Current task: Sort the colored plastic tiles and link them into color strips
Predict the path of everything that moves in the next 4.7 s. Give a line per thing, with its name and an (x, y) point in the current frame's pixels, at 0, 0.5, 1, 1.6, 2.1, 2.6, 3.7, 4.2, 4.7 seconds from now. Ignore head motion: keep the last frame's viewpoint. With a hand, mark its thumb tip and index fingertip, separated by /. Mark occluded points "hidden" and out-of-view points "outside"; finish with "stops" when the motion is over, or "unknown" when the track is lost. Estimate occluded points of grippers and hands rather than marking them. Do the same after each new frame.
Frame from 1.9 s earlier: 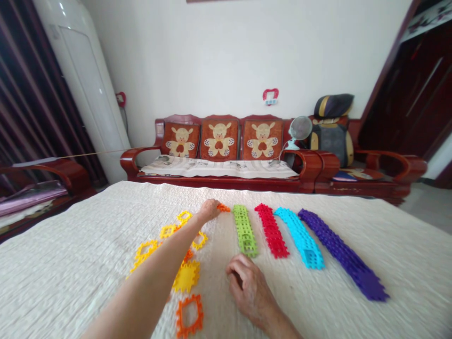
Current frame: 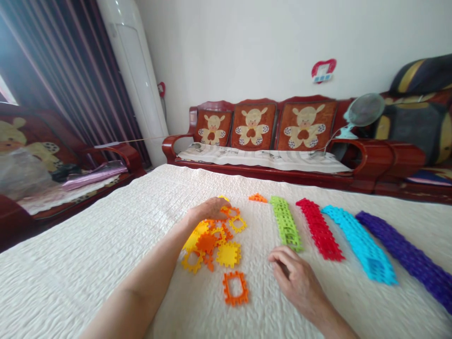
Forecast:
orange triangular tile: (210, 263) (210, 263) (210, 263) (210, 263) (207, 259) (208, 241) (256, 208) (259, 198) (259, 198)
solid orange square tile: (206, 243) (206, 243) (206, 243) (203, 237) (204, 230) stops
left hand: (225, 217)/(232, 210) (232, 214)/(233, 212) (207, 252)/(214, 236) (208, 236)/(214, 235) (205, 263)/(213, 256) (207, 248)/(216, 241) (248, 207)/(247, 209) (251, 196)/(252, 195) unknown

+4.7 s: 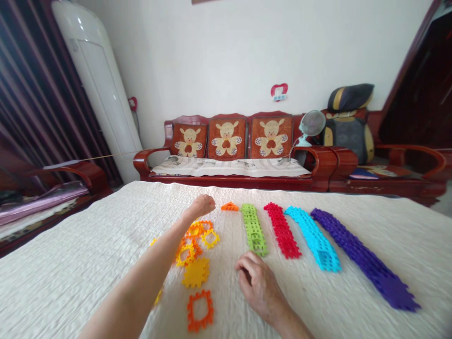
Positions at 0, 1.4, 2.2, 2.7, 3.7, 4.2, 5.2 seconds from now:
orange square frame tile: (204, 227) (227, 211) stops
orange square frame tile: hidden hidden hidden hidden (206, 217) (222, 223) (222, 225)

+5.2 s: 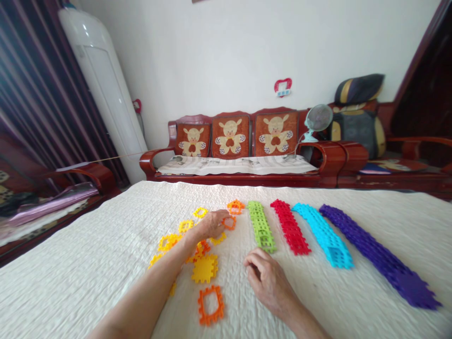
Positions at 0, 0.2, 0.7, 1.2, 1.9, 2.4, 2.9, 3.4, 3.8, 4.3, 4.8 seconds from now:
orange square frame tile: (229, 222) (229, 224) (230, 224) (235, 211) stops
orange lattice tile: (201, 250) (201, 250) (201, 250) (201, 250) (201, 250) (201, 250) (201, 250) (201, 246) (207, 229) (230, 232) (239, 232)
left hand: (221, 226)/(232, 220) (220, 223)/(231, 215) (228, 230)/(233, 217) (231, 215)/(238, 204) (232, 216)/(237, 206) (233, 215)/(238, 205) (214, 205)/(216, 204) (207, 252)/(206, 243) (209, 229)/(210, 225) (235, 225)/(239, 228) (236, 223)/(239, 226)

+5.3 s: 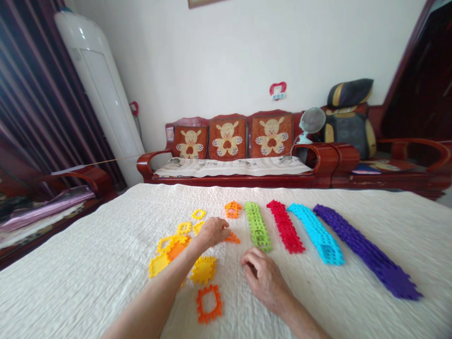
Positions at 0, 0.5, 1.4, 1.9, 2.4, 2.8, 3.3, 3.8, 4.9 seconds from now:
orange lattice tile: (232, 237) (231, 233) (227, 224) (211, 234) stops
solid orange square tile: (177, 250) (177, 250) (175, 251) (174, 252) (211, 226) (234, 227) (235, 227) (232, 215) (233, 215)
left hand: (227, 231)/(228, 230) (228, 236)/(232, 227) (222, 226)/(228, 217) (189, 246)/(191, 233) (214, 232)/(219, 221) (232, 232)/(235, 223) (230, 233)/(233, 220) (228, 222)/(232, 209) (182, 246)/(190, 238)

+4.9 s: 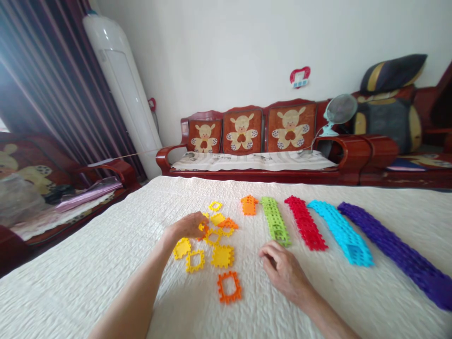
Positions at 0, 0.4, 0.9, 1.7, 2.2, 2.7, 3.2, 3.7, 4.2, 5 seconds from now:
orange square frame tile: (203, 226) (202, 227) (216, 216) (223, 211) (253, 229) (251, 228) (250, 233) (247, 234) (249, 211) (249, 211)
left hand: (201, 235)/(208, 227) (202, 238)/(206, 225) (210, 220)/(215, 211) (223, 211)/(225, 212) (246, 232)/(249, 220) (252, 231)/(248, 224) (252, 231)/(249, 223) (242, 241)/(253, 232) (246, 219)/(252, 209) (244, 214)/(248, 205)

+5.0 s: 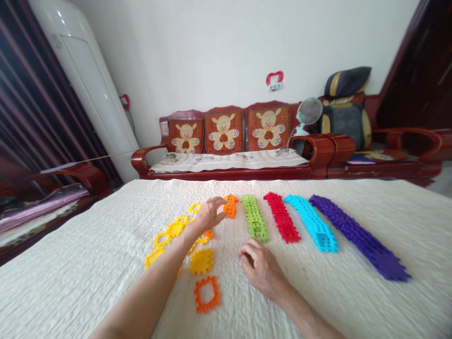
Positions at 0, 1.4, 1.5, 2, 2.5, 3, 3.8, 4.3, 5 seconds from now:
orange lattice tile: (207, 234) (207, 234) (207, 234) (207, 234) (207, 234) (207, 234) (207, 234) (204, 223) (230, 221)
orange square frame tile: (207, 294) (228, 226) (226, 227) (221, 229) (230, 217) stops
left hand: (224, 213)/(228, 205) (227, 221)/(233, 225) (225, 220)/(231, 220) (223, 236)/(224, 220) (227, 224)/(236, 208) (215, 217)/(223, 206) (198, 234)/(195, 227) (202, 228)/(205, 221) (220, 219)/(223, 208)

